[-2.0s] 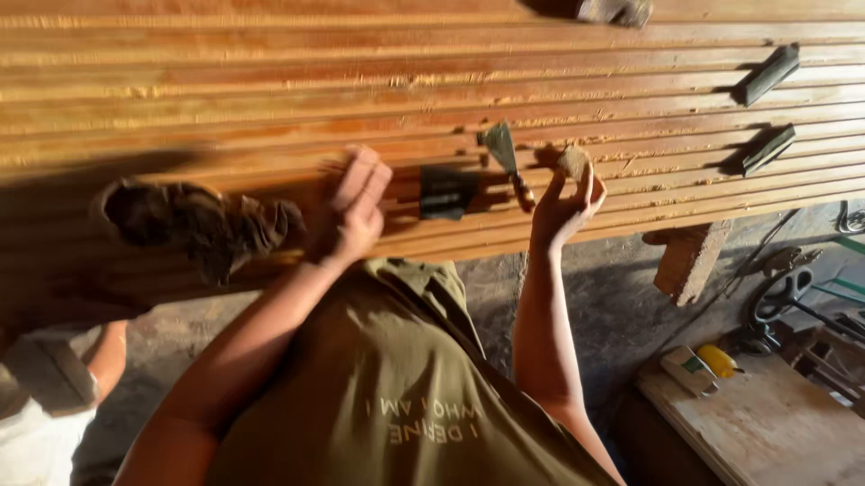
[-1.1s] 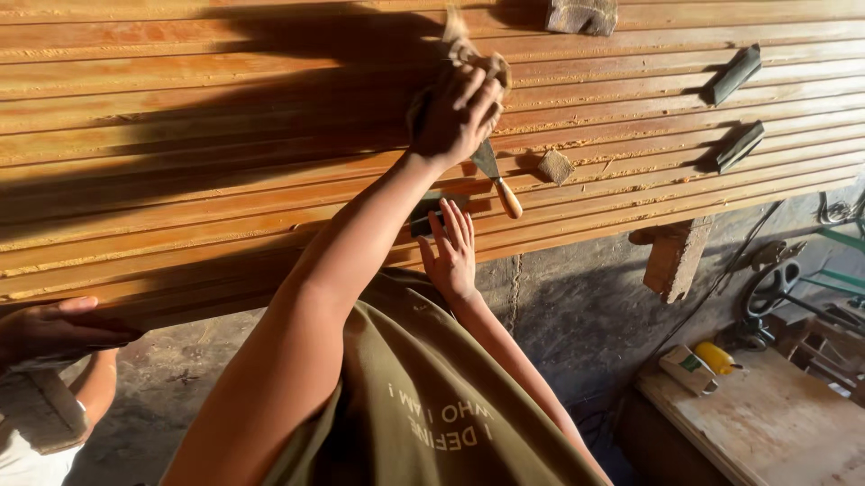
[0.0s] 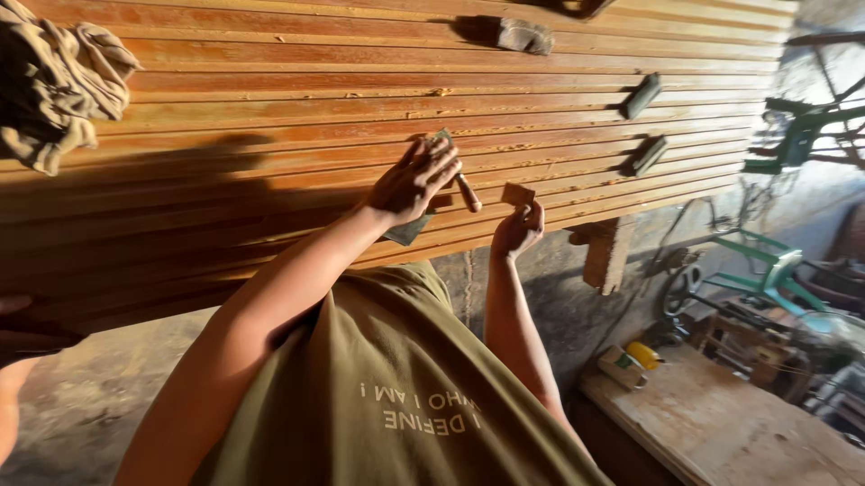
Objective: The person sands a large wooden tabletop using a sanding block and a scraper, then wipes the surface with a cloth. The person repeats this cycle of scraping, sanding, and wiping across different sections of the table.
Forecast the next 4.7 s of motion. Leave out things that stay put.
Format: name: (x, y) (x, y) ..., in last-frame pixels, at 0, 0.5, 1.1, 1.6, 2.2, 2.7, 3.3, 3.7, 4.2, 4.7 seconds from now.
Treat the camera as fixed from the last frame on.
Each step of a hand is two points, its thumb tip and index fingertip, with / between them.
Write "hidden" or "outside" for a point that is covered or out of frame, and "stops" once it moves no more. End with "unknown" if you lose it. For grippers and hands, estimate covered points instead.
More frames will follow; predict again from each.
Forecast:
small wooden sanding block: (518, 196) (480, 168) (350, 66) (374, 75) (323, 82) (276, 89) hidden hidden hidden hidden
wooden-handled metal scraper: (459, 180) (455, 190) (416, 206) stops
left hand: (436, 172)/(466, 156) (440, 185)/(439, 175) (188, 145)/(124, 128) (131, 155)/(64, 162) (150, 162)/(78, 175) (151, 168)/(82, 181) (150, 184)/(86, 193) (156, 193)/(93, 205) (159, 198)/(99, 210) (160, 202)/(100, 217)
right hand: (528, 194)/(524, 188) (493, 174)/(487, 167) (385, 94)/(390, 76) (374, 153)/(341, 86) (364, 165)/(324, 96) (322, 170)/(286, 105) (342, 172)/(315, 119) (321, 178)/(293, 122) (358, 169)/(335, 122) (370, 175)/(351, 127)

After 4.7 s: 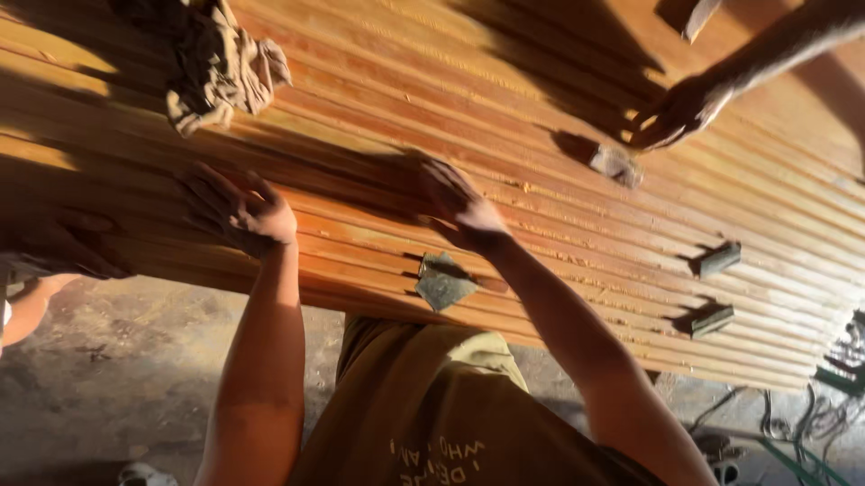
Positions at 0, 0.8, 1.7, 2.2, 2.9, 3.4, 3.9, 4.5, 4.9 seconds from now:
right hand: (426, 218)/(427, 172) (397, 214)/(404, 167) (397, 227)/(407, 172) (450, 260)/(460, 208) (365, 243)/(362, 178) (343, 227)/(333, 167) (305, 217)/(290, 157) (282, 215)/(269, 152) (254, 204)/(243, 148)

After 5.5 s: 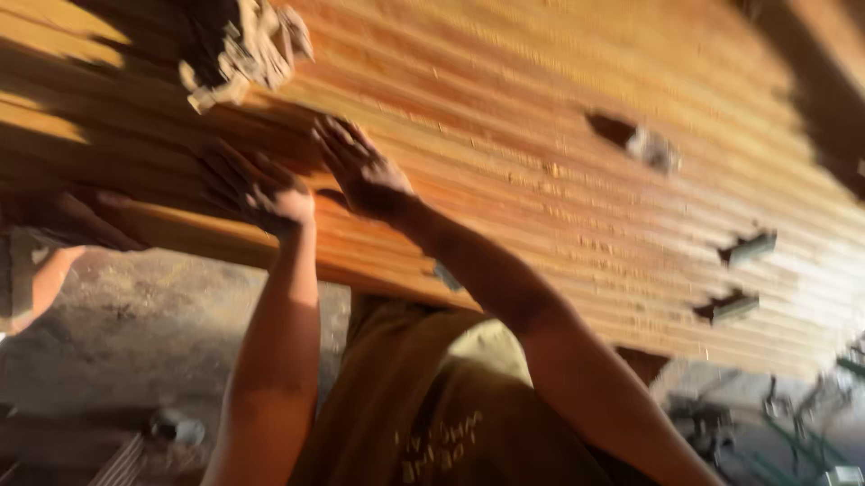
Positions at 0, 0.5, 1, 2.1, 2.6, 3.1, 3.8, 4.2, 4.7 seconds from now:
crumpled beige cloth: (246, 51) (246, 51) (246, 51) (349, 94) (503, 145) (429, 110) (183, 46) (396, 125) (392, 151)
small wooden sanding block: hidden hidden hidden (623, 263) (619, 269) (616, 266) hidden hidden (585, 236)
left hand: (256, 151)/(213, 136) (249, 148)/(207, 132) (244, 140)/(201, 125) (388, 129)/(389, 87) (504, 161)/(515, 165) (475, 164)/(476, 133) (279, 87)/(251, 68) (447, 165)/(434, 150) (418, 190)/(405, 172)
right hand: (338, 201)/(331, 140) (398, 214)/(400, 155) (410, 219)/(415, 158) (592, 273)/(616, 255) (588, 286)/(612, 269) (589, 275)/(611, 258) (583, 239)/(596, 219) (587, 234)/(612, 219) (575, 233)/(603, 227)

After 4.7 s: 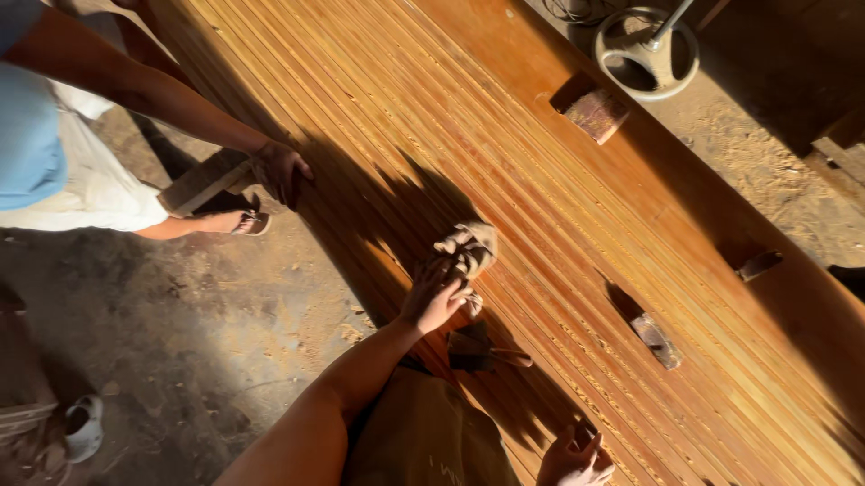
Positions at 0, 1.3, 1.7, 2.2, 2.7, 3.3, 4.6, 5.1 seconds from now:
crumpled beige cloth: (462, 259) (375, 215) (499, 295) (392, 188) (372, 203) (369, 211) (372, 208) (376, 206)
small wooden sanding block: (581, 435) (566, 357) (572, 351) (522, 369) (516, 287) (527, 279) (500, 246) (503, 246)
left hand: (462, 300)/(462, 281) (399, 240)/(368, 205) (490, 305)/(493, 291) (402, 203)/(383, 175) (388, 219)/(359, 200) (384, 233)/(362, 215) stops
right hand: (572, 426)/(600, 436) (565, 368)/(582, 352) (567, 362)/(584, 343) (515, 381)/(525, 355) (512, 300)/(519, 292) (513, 301)/(523, 289) (488, 271)/(501, 254) (485, 271)/(496, 253)

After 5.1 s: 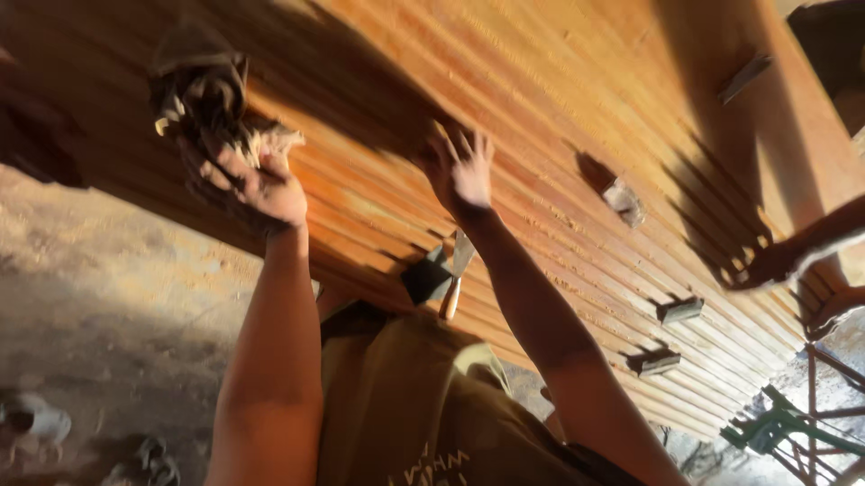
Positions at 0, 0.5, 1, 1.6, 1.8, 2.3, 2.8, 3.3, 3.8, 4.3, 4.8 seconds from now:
crumpled beige cloth: (216, 108) (224, 118) (224, 111) (330, 133) (516, 222) (503, 286) (356, 255) (321, 273) (324, 261) stops
small wooden sanding block: (443, 140) (441, 147) (528, 307) stops
wooden-handled metal scraper: (457, 273) (457, 273) (457, 273) (483, 277) (498, 333) (468, 380) (419, 282) (416, 225) (413, 212) (414, 204) (411, 203)
left hand: (260, 145)/(201, 133) (256, 149)/(196, 135) (245, 128)/(179, 115) (355, 142)/(348, 111) (493, 221)/(525, 183) (475, 282)/(503, 271) (334, 246)/(348, 211) (354, 232)/(381, 200) (367, 227)/(394, 190) (367, 215)/(394, 182) (367, 214)/(391, 182)
right hand: (418, 159)/(428, 133) (419, 161)/(427, 137) (526, 283)/(532, 281) (462, 288)/(471, 287) (474, 338)/(476, 337) (440, 379)/(452, 371) (394, 292)/(414, 259) (387, 241)/(416, 211) (371, 230)/(405, 204) (375, 218)/(406, 198) (373, 217)/(402, 197)

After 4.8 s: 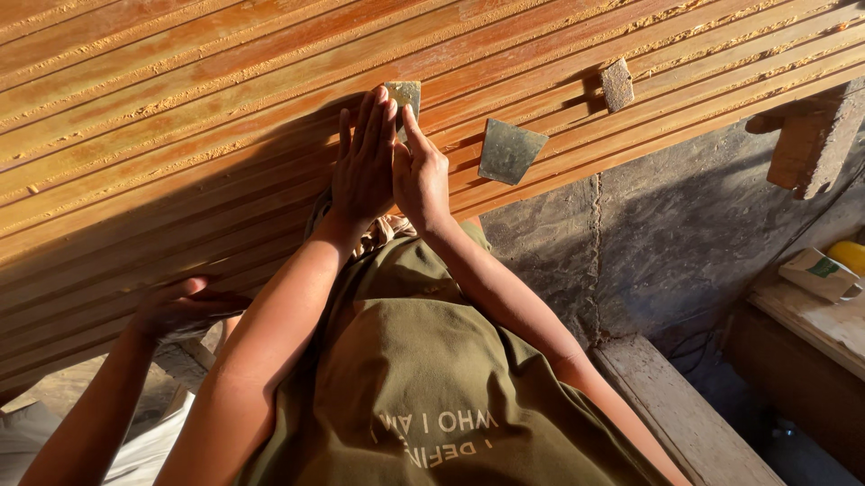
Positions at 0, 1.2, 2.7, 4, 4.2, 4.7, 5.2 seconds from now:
left hand: (399, 146)/(387, 102) (398, 142)/(388, 98) (406, 136)/(394, 93) (410, 135)/(398, 91) (409, 134)/(396, 90) stops
right hand: (402, 146)/(408, 104) (402, 144)/(410, 101) (412, 138)/(416, 98) stops

